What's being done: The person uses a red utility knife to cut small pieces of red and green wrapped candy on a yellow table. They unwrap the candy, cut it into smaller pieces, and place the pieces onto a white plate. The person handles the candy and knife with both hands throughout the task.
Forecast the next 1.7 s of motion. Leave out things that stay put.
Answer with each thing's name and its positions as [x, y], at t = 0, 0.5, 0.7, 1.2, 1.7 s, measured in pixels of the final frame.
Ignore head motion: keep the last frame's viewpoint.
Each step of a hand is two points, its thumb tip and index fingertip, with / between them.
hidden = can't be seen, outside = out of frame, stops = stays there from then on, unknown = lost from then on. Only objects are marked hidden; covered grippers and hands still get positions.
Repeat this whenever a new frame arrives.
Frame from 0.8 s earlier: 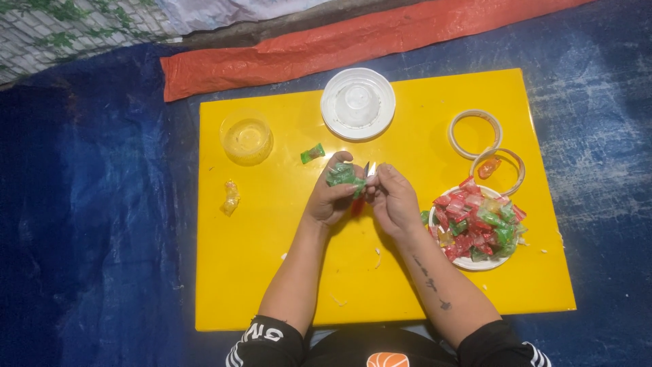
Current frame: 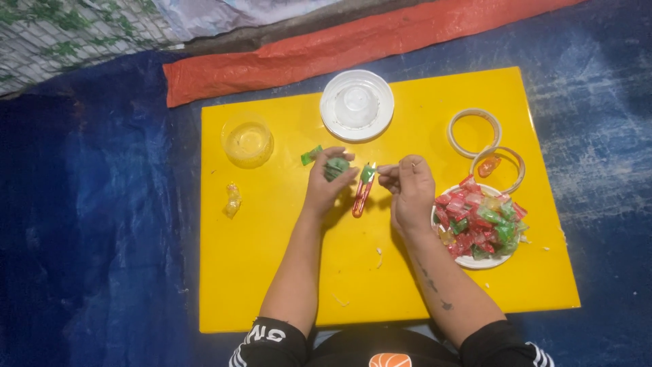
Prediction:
bunch of green wrapped candies: [336, 168] [345, 182] [356, 193] [356, 199] hidden
green wrapped candy: [368, 174] [363, 167] [364, 171] [367, 184] [373, 186]
left hand: [359, 171]/[346, 151] [366, 175]/[363, 157] [372, 176]/[376, 162] [364, 180]/[373, 176] [367, 179]/[377, 178]
right hand: [406, 158]/[398, 165] [396, 164]/[389, 168] [398, 161]/[392, 165] [388, 165]/[387, 178] [391, 165]/[391, 180]

